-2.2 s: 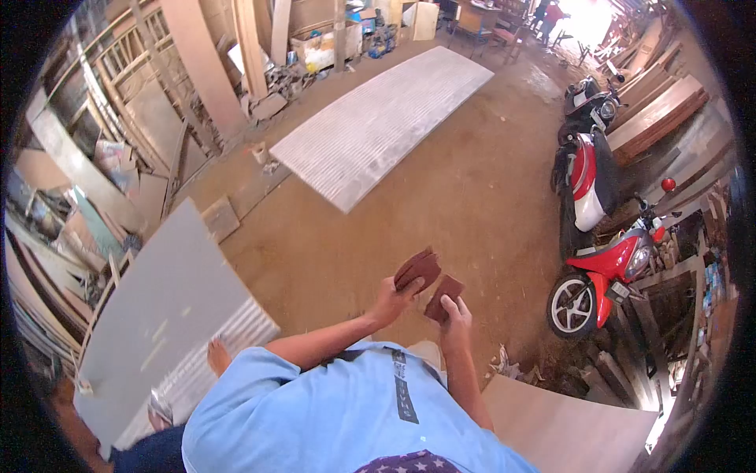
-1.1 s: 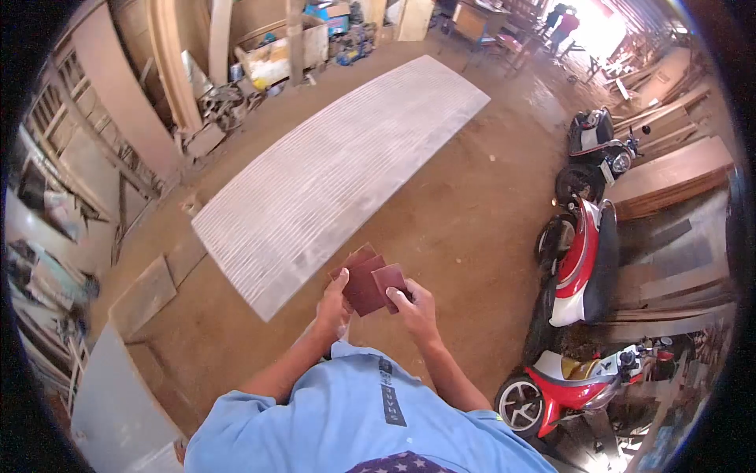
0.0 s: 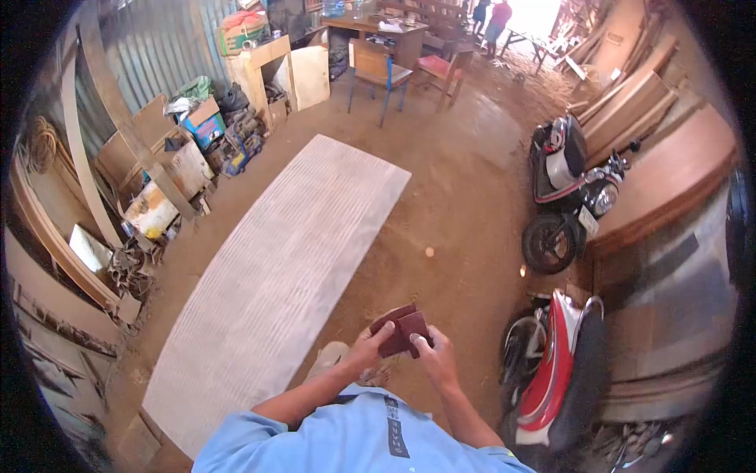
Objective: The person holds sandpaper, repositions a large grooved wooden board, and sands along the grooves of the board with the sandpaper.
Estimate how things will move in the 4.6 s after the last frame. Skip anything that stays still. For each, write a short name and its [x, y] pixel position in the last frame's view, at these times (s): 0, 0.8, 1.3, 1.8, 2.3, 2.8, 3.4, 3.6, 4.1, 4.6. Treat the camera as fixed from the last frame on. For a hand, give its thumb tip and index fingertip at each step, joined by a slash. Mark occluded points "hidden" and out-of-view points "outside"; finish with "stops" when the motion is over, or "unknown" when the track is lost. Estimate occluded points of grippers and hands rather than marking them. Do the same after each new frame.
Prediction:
larger dark red sandpaper: [391, 330] [464, 140] [466, 93] [430, 76] [392, 52] [379, 54] [351, 86] [351, 86] [338, 90] [357, 98]
smaller dark red sandpaper: [415, 332] [484, 145] [465, 83] [425, 65] [382, 47] [369, 50] [345, 82] [341, 84] [331, 89] hidden
left hand: [389, 322]/[399, 318] [465, 123]/[468, 130] [460, 92]/[457, 93] [426, 73]/[422, 73] [383, 48]/[382, 51] [374, 52]/[369, 56] [392, 114]/[391, 124] [410, 136]/[412, 146] [393, 113]/[394, 123] [407, 127]/[407, 135]
right hand: [416, 338]/[414, 336] [480, 144]/[477, 147] [469, 83]/[464, 90] [429, 70]/[421, 72] [391, 46]/[383, 54] [379, 51]/[373, 58] [354, 84]/[349, 88] [351, 85]/[346, 89] [340, 89]/[335, 94] [359, 94]/[354, 98]

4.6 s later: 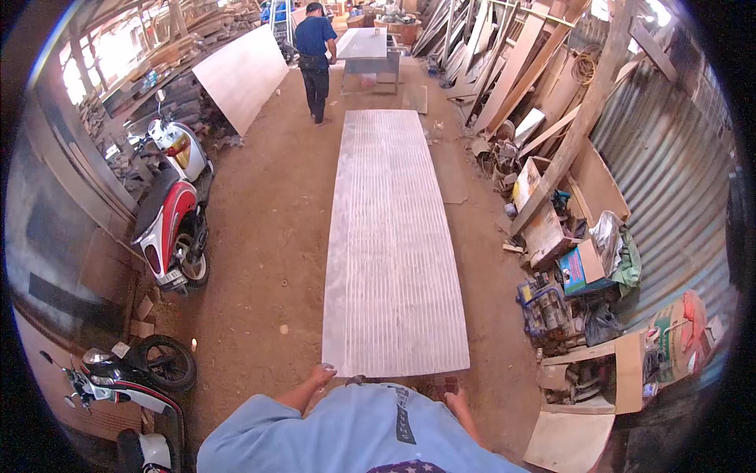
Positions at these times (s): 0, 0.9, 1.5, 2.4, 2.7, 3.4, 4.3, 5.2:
larger dark red sandpaper: [442, 388] [451, 412] [447, 412] [440, 402] [469, 363] [473, 342] stops
left hand: [337, 372]/[333, 366] [363, 400]/[364, 397] [394, 415]/[385, 415] [360, 429]/[356, 430] [329, 379]/[328, 380] [325, 347]/[321, 351] stops
right hand: [444, 393]/[447, 387] [455, 412]/[457, 414] [452, 411]/[452, 411] [442, 398]/[445, 399] [474, 356]/[474, 362] [475, 340]/[475, 339] stops

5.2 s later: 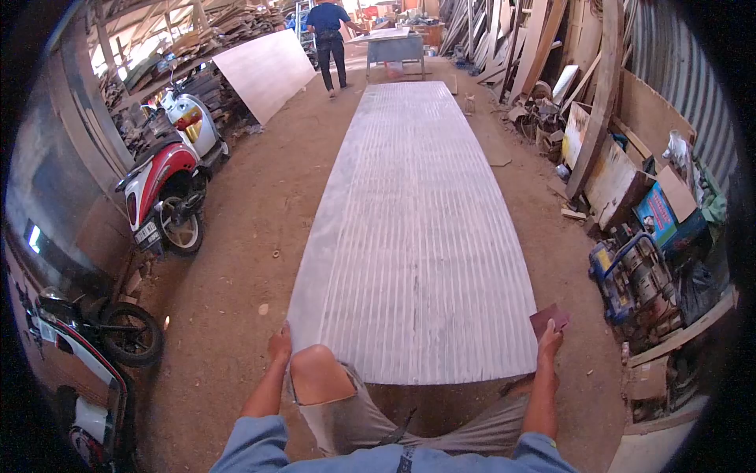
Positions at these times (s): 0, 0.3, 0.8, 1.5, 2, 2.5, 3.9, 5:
larger dark red sandpaper: [545, 323] [545, 322] [547, 323] [526, 320] [526, 320] [531, 293] [555, 354] [556, 342]
smaller dark red sandpaper: [561, 319] [562, 317] [563, 320] [544, 313] [543, 312] [559, 289] hidden hidden
right hand: [552, 317]/[553, 326] [551, 318]/[553, 327] [555, 317]/[558, 321] [532, 318]/[540, 311] [531, 319]/[537, 316] [536, 294]/[541, 285] [560, 350]/[554, 341] [557, 347]/[556, 338]

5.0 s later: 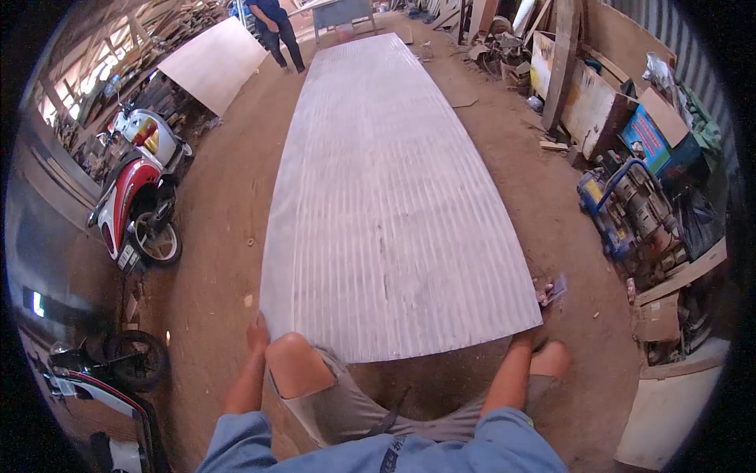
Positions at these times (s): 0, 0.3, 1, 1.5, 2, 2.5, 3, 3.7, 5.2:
large grooved whitish wooden board: [369, 136] [369, 136] [369, 136] [369, 136] [369, 136] [369, 128] [395, 52] [404, 3] [282, 65]
larger dark red sandpaper: [552, 291] [551, 292] [550, 291] [550, 292] [553, 289] [608, 274] hidden hidden [389, 332]
left hand: [259, 310]/[259, 320] [259, 312]/[259, 328] [260, 324]/[261, 334] [260, 319]/[262, 331] [253, 321]/[254, 324] [252, 317]/[256, 320] [314, 314]/[339, 319] [340, 310]/[361, 300] [248, 327]/[187, 275]
right hand: [553, 296]/[550, 286] [552, 295]/[550, 285] [552, 295]/[548, 285] [550, 294]/[547, 284] [553, 297]/[549, 288] [611, 277]/[605, 261] [572, 55]/[567, 42] outside [386, 315]/[381, 325]

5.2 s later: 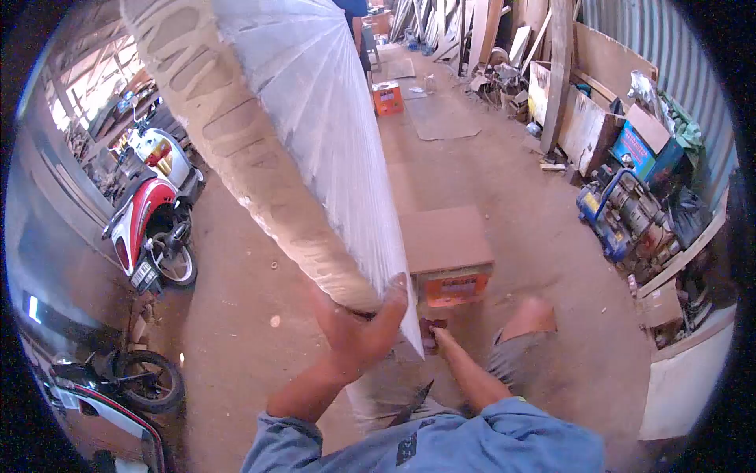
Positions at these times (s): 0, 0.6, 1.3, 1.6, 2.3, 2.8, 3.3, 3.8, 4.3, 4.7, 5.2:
large grooved whitish wooden board: [325, 95] [284, 120] [299, 136] [278, 123] [280, 114] [288, 114] [292, 116] [293, 109] [289, 106] [279, 110] [331, 166]
larger dark red sandpaper: [430, 335] [453, 315] [460, 314] [431, 335] [426, 339] [427, 338] [427, 336] [426, 336] [427, 336] [433, 336] [508, 294]
left hand: [397, 287]/[342, 247] [278, 369]/[227, 374] [286, 392]/[234, 396] [223, 424]/[199, 408] [331, 415]/[297, 393] [347, 410]/[314, 385] [378, 417]/[344, 389] [375, 410]/[337, 379] [375, 409]/[328, 380] [332, 405]/[272, 382] [337, 361]/[275, 352]
right hand: [428, 318]/[422, 329] [448, 316]/[441, 329] [454, 313]/[446, 330] [423, 335]/[419, 349] [420, 338]/[414, 348] [421, 338]/[416, 346] [422, 335]/[416, 349] [421, 337]/[413, 351] [420, 337]/[415, 351] [428, 331]/[423, 339] [501, 293]/[498, 308]

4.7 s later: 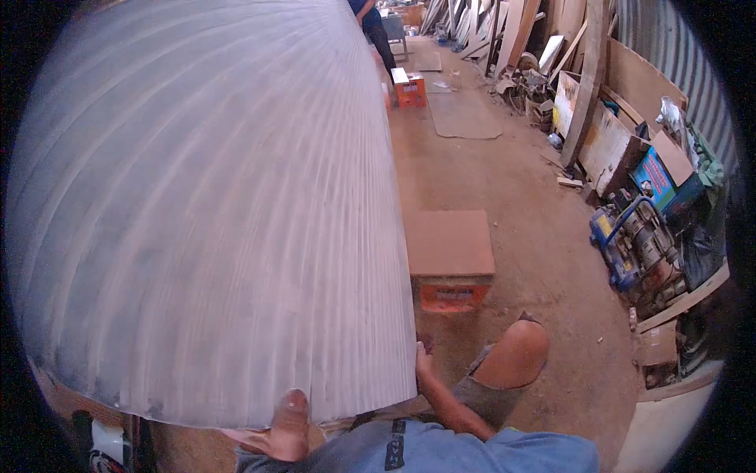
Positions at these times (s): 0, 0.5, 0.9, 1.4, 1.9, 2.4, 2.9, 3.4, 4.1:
large grooved whitish wooden board: [289, 89] [338, 154] [377, 174] [376, 203] [373, 221] [375, 224] [397, 225] stops
larger dark red sandpaper: [424, 344] [508, 314] [547, 306] [535, 310] [529, 307] [418, 288] [464, 223] [456, 227] [475, 275]
smaller dark red sandpaper: hidden hidden hidden hidden [529, 299] [422, 266] [472, 204] [456, 210] [481, 226]
left hand: [302, 415]/[243, 382] [314, 370]/[250, 350] [315, 339]/[322, 334] [327, 351]/[335, 351] [329, 355]/[342, 354] [329, 360]/[342, 360] [423, 381]/[434, 363] [466, 322]/[458, 306] [483, 295]/[460, 287]
right hand: [419, 339]/[414, 346] [501, 311]/[496, 325] [539, 309]/[538, 315] [525, 311]/[531, 310] [522, 307]/[528, 310] [422, 280]/[426, 277] [465, 223]/[472, 221] [465, 215]/[459, 221] [484, 262]/[474, 266]

